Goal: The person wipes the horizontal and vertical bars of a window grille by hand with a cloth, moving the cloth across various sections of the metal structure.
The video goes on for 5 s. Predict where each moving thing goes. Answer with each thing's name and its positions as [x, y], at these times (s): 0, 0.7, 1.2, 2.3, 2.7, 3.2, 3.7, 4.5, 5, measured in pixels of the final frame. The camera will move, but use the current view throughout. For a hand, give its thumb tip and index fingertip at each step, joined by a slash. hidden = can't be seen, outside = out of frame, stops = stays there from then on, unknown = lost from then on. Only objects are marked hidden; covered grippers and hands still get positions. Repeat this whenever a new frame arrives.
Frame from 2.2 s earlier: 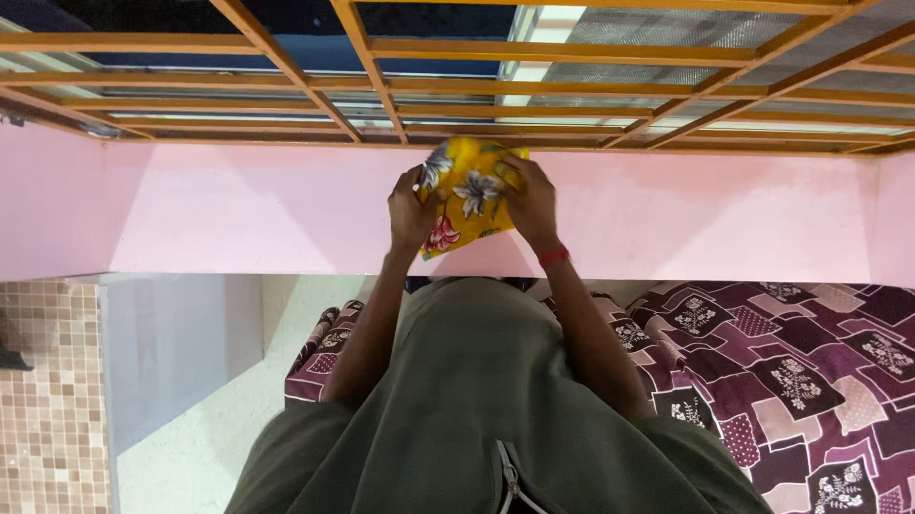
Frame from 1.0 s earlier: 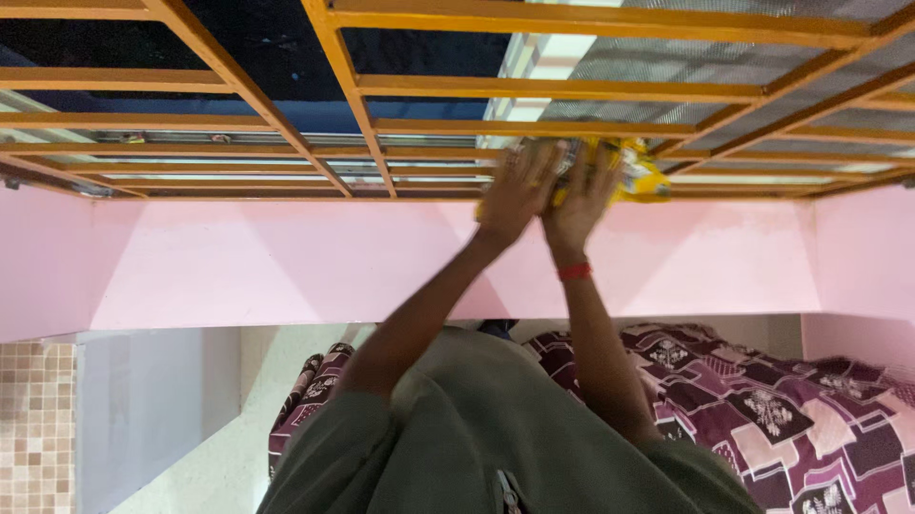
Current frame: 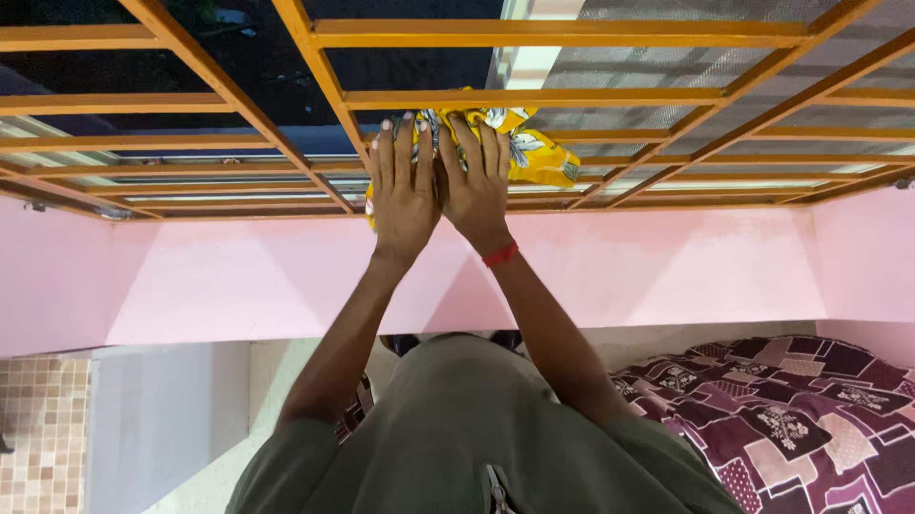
yellow floral cloth: [479, 147] [572, 170] [412, 195] [456, 276] [432, 295] [479, 264] [491, 276] [480, 279] [457, 294]
left hand: [436, 172]/[425, 131] [528, 190]/[541, 152] [367, 255]/[325, 212] [414, 302]/[399, 246] [462, 339]/[484, 306] [453, 339]/[455, 287] [470, 301]/[474, 275] [431, 307]/[421, 290] [407, 311]/[398, 285]
right hand: [438, 163]/[445, 130] [537, 179]/[556, 145] [444, 244]/[423, 232] [499, 283]/[523, 237] [484, 324]/[448, 304] [508, 294]/[507, 292] [533, 275]/[555, 254] [523, 293]/[549, 258] [510, 300]/[515, 284]

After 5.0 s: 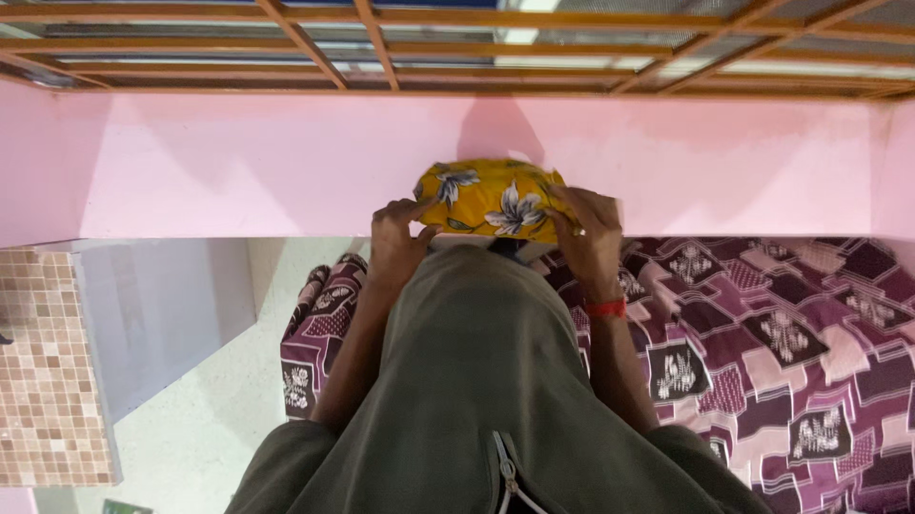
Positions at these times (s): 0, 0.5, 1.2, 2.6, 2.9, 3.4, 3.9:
yellow floral cloth: [490, 200] [523, 43] outside outside outside [749, 0] [484, 37]
left hand: [434, 217]/[424, 188] [388, 4]/outside outside outside [620, 4]/outside [685, 37]/outside [448, 94]/[429, 55]
right hand: [547, 208]/[556, 190] [647, 44]/[639, 55] outside outside outside [701, 34]/outside [459, 76]/[485, 38]

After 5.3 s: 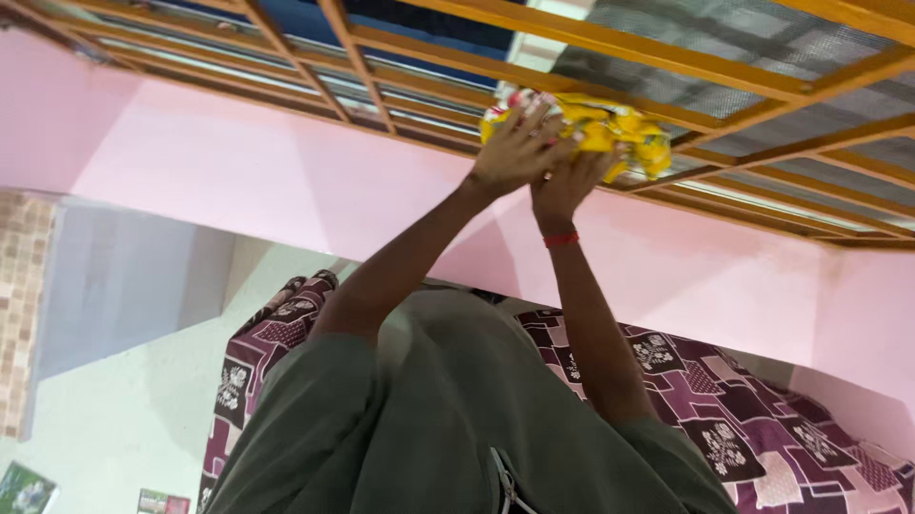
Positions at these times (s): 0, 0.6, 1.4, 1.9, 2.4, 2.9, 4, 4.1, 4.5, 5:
yellow floral cloth: [579, 131] [464, 121] [588, 184] [533, 222] [538, 291] [626, 135] [690, 82] [600, 52] [493, 18] [463, 45]
left hand: [558, 162]/[581, 137] [446, 161]/[436, 133] [554, 235]/[561, 208] [497, 246]/[494, 208] [509, 309]/[522, 261] [519, 124]/[535, 72] [642, 84]/[680, 38] [566, 53]/[583, 1] [417, 17]/outside [410, 90]/[401, 48]
right hand: [541, 154]/[574, 131] [449, 157]/[456, 145] [603, 192]/[647, 169] [572, 257]/[587, 254] [572, 288]/[573, 264] [662, 187]/[745, 181] [668, 68]/[730, 24] [580, 49]/outside [430, 24]/outside [435, 89]/[438, 60]

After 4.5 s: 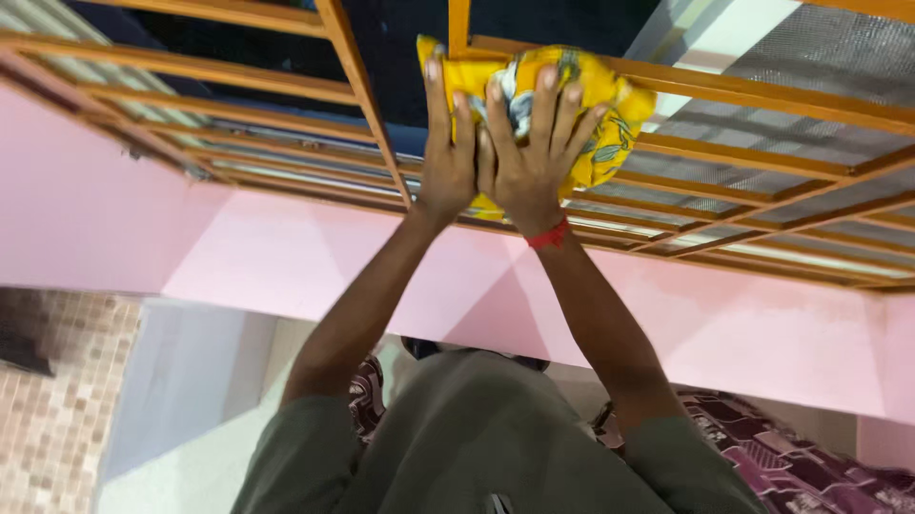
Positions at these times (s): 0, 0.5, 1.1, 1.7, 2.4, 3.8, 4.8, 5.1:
yellow floral cloth: [540, 121] [510, 138] [547, 175] [732, 174] [722, 193] [455, 229] [475, 196] [526, 204]
left hand: [474, 122]/[453, 85] [464, 175]/[459, 145] [508, 195]/[492, 165] [708, 191]/[731, 158] [683, 221]/[722, 198] [453, 289]/[426, 256] [467, 212]/[423, 187] [534, 213]/[487, 192]
right hand: [488, 130]/[490, 87] [486, 174]/[491, 153] [592, 202]/[614, 188] [720, 183]/[759, 160] [683, 221]/[737, 207] [472, 263]/[458, 245] [491, 218]/[496, 205] [542, 222]/[555, 204]

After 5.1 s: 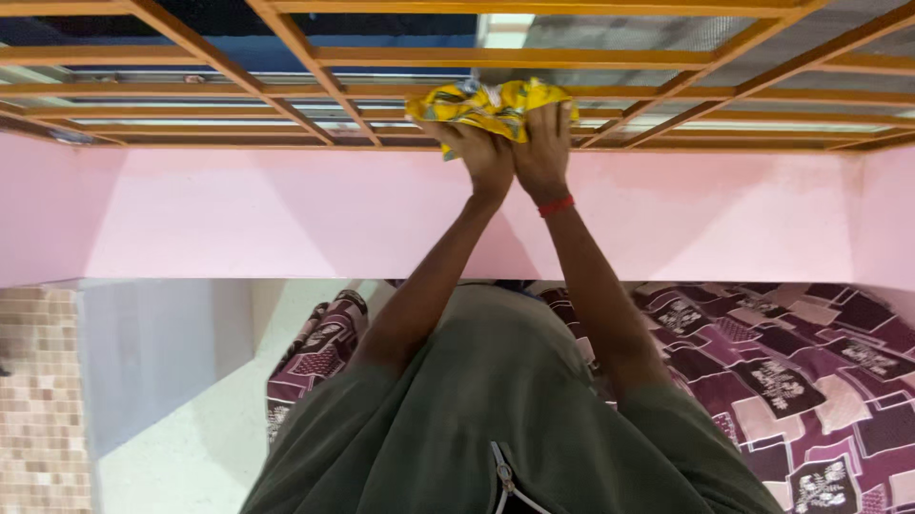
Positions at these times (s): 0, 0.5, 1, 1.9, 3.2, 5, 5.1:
yellow floral cloth: [486, 110] [599, 117] [510, 164] [586, 75] [520, 141] outside outside
left hand: [496, 118]/[440, 102] [602, 141]/[577, 107] [467, 187]/[437, 156] [528, 124]/[519, 91] [489, 187]/[489, 158] outside outside
right hand: [508, 129]/[518, 105] [599, 145]/[618, 120] [548, 177]/[558, 152] [538, 95]/[536, 90] [506, 168]/[498, 151] outside outside

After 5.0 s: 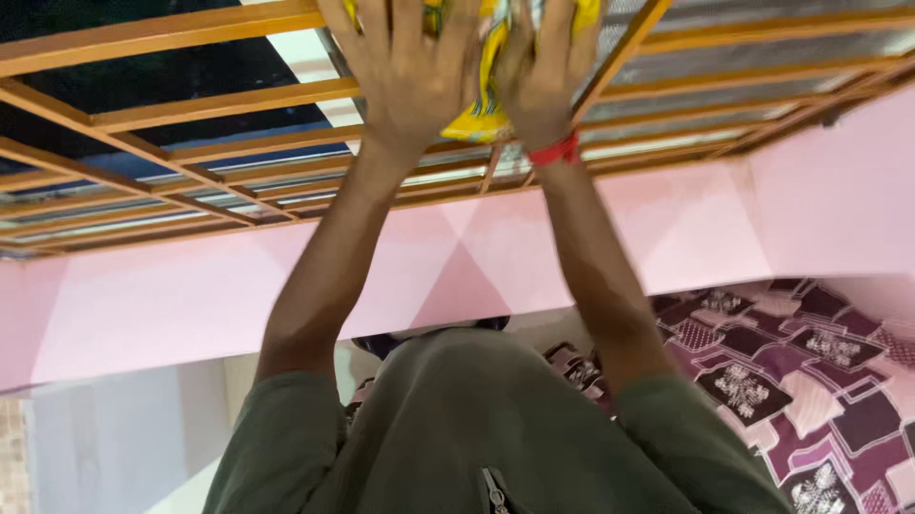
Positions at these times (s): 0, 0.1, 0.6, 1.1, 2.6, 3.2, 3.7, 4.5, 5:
yellow floral cloth: [493, 50] [457, 50] [495, 47] [511, 145] [512, 134] [501, 125] [593, 92] [531, 102] [512, 162]
left hand: [461, 18]/outside [465, 71]/[471, 24] [488, 88]/[485, 53] [526, 187]/[537, 166] [527, 159]/[533, 135] [511, 156]/[516, 134] [564, 148]/[565, 126] [535, 165]/[523, 137] [509, 208]/[501, 171]
right hand: [510, 19]/outside [502, 75]/[530, 46] [532, 73]/[525, 49] [520, 173]/[531, 161] [521, 157]/[527, 144] [519, 151]/[531, 125] [625, 126]/[680, 83] [570, 140]/[572, 111] [542, 185]/[527, 175]

